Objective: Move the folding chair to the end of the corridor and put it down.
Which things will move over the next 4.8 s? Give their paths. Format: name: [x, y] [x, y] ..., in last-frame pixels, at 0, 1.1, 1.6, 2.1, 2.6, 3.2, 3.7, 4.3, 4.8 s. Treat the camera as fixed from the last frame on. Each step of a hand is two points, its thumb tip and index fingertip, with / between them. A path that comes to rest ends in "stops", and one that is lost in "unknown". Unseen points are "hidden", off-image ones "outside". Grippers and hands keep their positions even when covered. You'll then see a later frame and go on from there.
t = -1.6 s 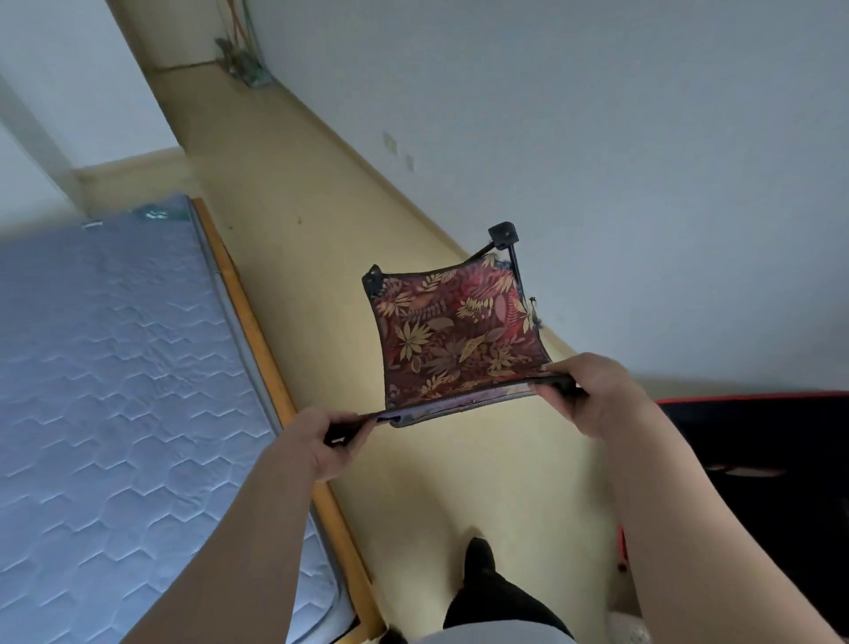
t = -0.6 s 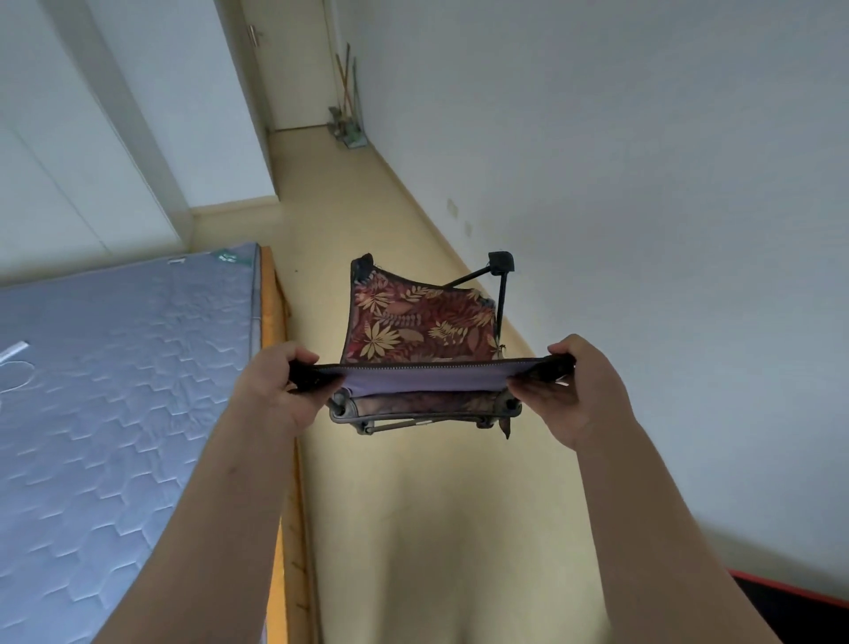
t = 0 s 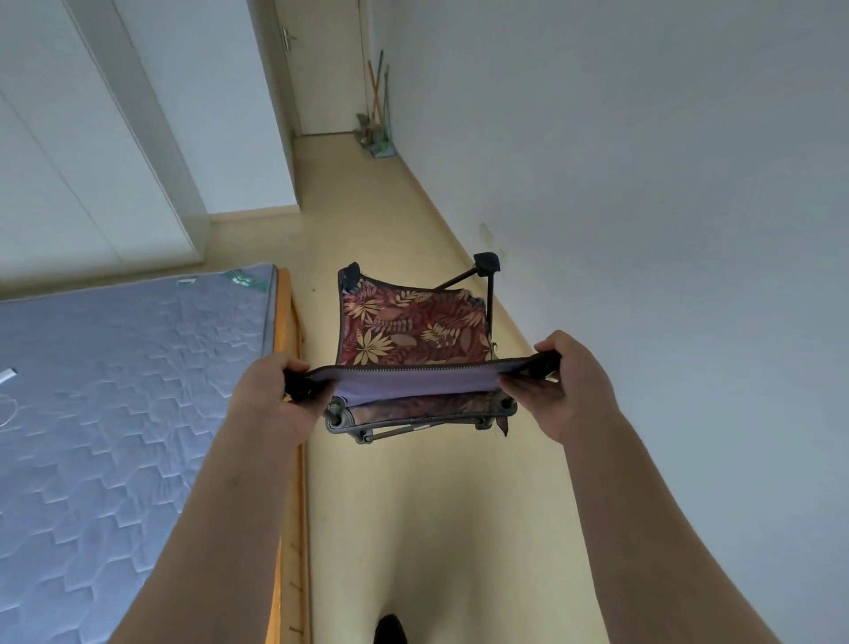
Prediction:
floral folding chair with purple back: [415, 357] [388, 153] [352, 122] [352, 101] [338, 85] [332, 69] [330, 55] [325, 49] [325, 41]
left hand: [311, 371]/[303, 368] [334, 159]/[333, 157] [313, 121]/[312, 121] [320, 99]/[319, 98] [311, 85]/[309, 84] [309, 68]/[307, 68] [309, 55]/[307, 54] [306, 49]/[304, 48] [308, 41]/[306, 39]
right hand: [528, 349]/[534, 355] [443, 148]/[445, 151] [398, 114]/[400, 119] [389, 94]/[391, 98] [369, 78]/[371, 81] [359, 64]/[361, 67] [353, 52]/[355, 54] [346, 47]/[347, 47] [344, 38]/[345, 39]

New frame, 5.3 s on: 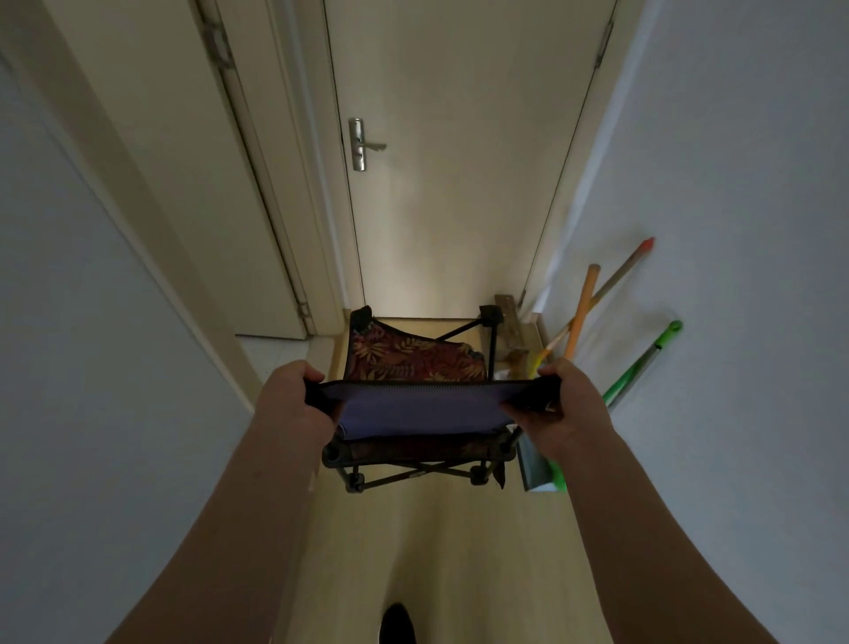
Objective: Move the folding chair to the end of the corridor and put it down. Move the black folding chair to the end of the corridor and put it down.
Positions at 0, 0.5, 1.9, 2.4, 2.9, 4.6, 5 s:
floral folding chair with purple back: [421, 393] [425, 303] [425, 327] [424, 328] [423, 325] [437, 316] [437, 316]
left hand: [326, 383]/[313, 390] [369, 266]/[362, 264] [390, 303]/[390, 301] [388, 304]/[387, 304] [386, 299]/[383, 302] [410, 223]/[411, 229] [433, 130]/[431, 144]
right hand: [530, 371]/[533, 376] [497, 259]/[499, 260] [465, 305]/[466, 307] [469, 305]/[468, 315] [469, 302]/[468, 309] [465, 233]/[464, 233] [490, 121]/[492, 127]

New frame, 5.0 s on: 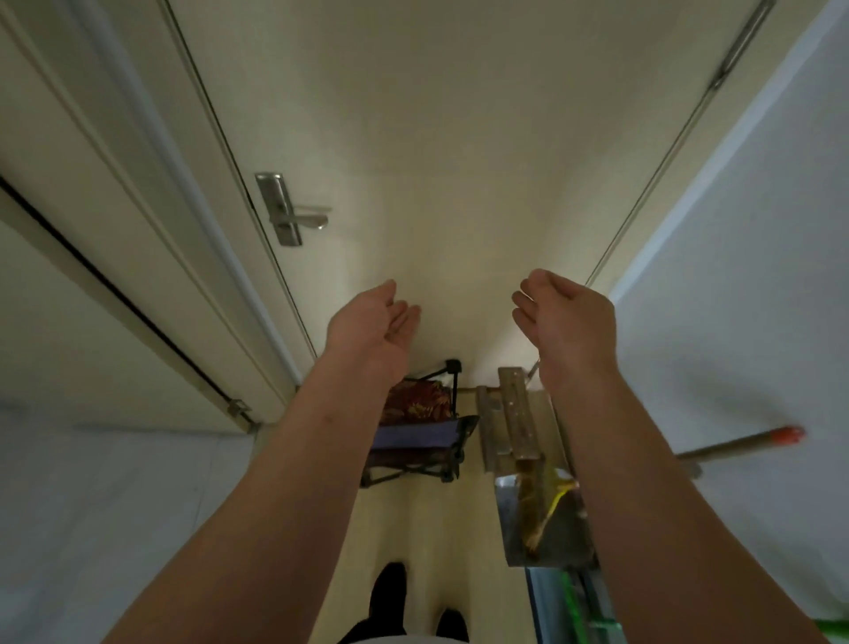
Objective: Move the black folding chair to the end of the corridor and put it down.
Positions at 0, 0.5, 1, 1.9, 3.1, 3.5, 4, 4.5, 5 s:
left hand: [402, 290]/[400, 300] [515, 139]/[510, 148] [780, 185]/[760, 191] unknown
right hand: [530, 277]/[530, 275] [811, 109]/[825, 99] outside unknown

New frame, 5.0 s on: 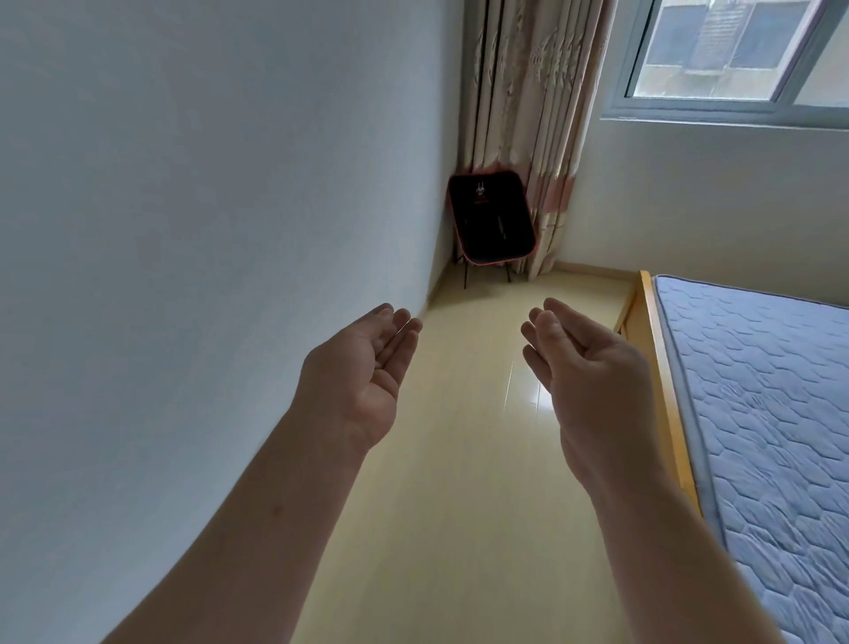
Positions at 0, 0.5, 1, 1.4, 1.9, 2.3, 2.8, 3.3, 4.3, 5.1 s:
left hand: [396, 316]/[400, 315] [499, 195]/[499, 196] [555, 142]/[556, 144] [570, 112]/[570, 115] [556, 108]/[555, 110] [548, 106]/[547, 107] [533, 113]/[531, 114] [508, 138]/[506, 141] [510, 172]/[509, 174] [513, 178]/[512, 179]
right hand: [545, 321]/[549, 305] [582, 186]/[581, 185] [609, 143]/[609, 143] [618, 111]/[616, 113] [593, 97]/[591, 98] [581, 94]/[578, 95] [553, 99]/[549, 101] [520, 129]/[518, 132] [512, 167]/[509, 165] [518, 168]/[519, 166]

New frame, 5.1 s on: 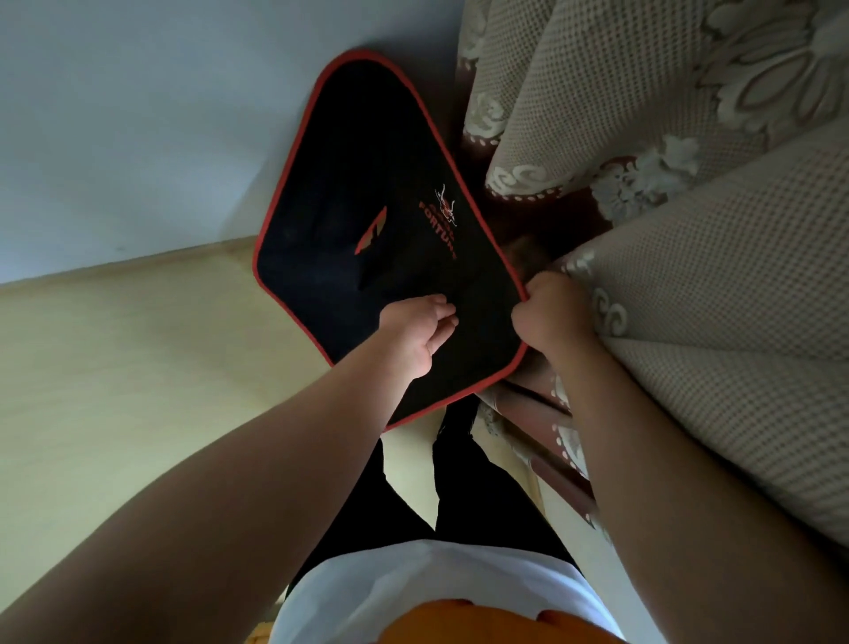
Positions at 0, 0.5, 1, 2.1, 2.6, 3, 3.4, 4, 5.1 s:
black folding chair with red trim: [387, 252] [349, 270] [311, 294] [319, 291] [256, 286] [272, 299] [261, 309] [149, 372] outside
left hand: [434, 318]/[448, 314] [442, 425]/[441, 409] [334, 469]/[355, 446] [169, 407]/[104, 417] [66, 369]/[12, 384] [83, 398]/[41, 391] [80, 453]/[50, 411] outside unknown
right hand: [524, 307]/[525, 310] [425, 353]/[454, 366] [330, 404]/[348, 389] [251, 403]/[278, 361] [315, 284]/[333, 282] unknown

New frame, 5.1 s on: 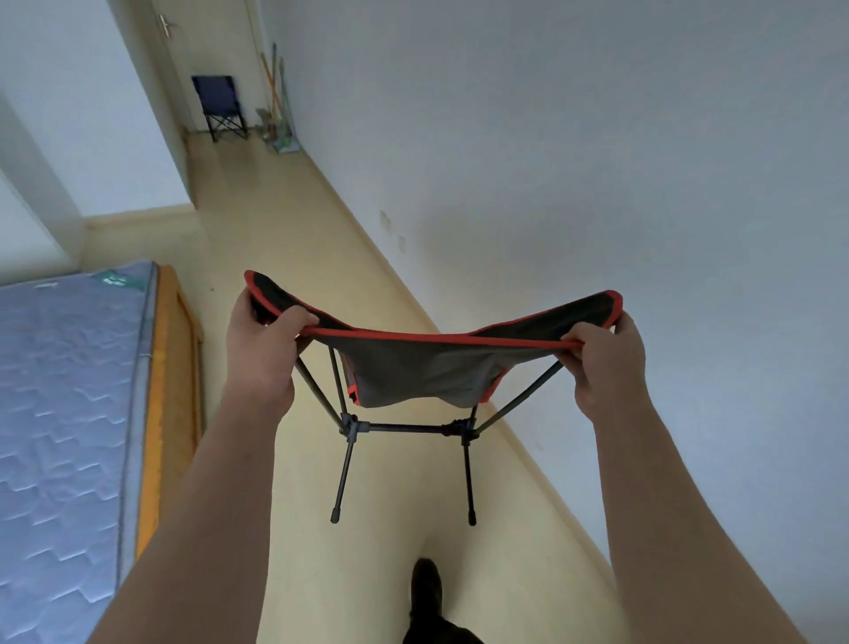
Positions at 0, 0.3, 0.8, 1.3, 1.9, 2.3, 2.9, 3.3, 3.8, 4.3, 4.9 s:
black folding chair with red trim: [422, 369] [390, 294] [313, 212] [263, 155] [245, 109] [228, 90] [229, 70] [220, 61] [216, 50] [215, 40] [203, 35]
left hand: [311, 317]/[295, 302] [293, 253]/[277, 245] [229, 185]/[219, 177] [197, 131]/[189, 121] [192, 95]/[183, 85] [182, 75]/[178, 70] [190, 59]/[186, 52] [186, 51]/[182, 48] [186, 39]/[181, 37] [186, 32]/[181, 30] [177, 28]/[173, 27]
right hand: [567, 336]/[584, 307] [499, 260]/[513, 239] [398, 181]/[410, 164] [334, 142]/[350, 130] [297, 99]/[307, 87] [274, 81]/[284, 74] [264, 65]/[274, 60] [253, 55]/[258, 48] [247, 45]/[251, 39] [242, 35]/[246, 31] [229, 32]/[232, 28]

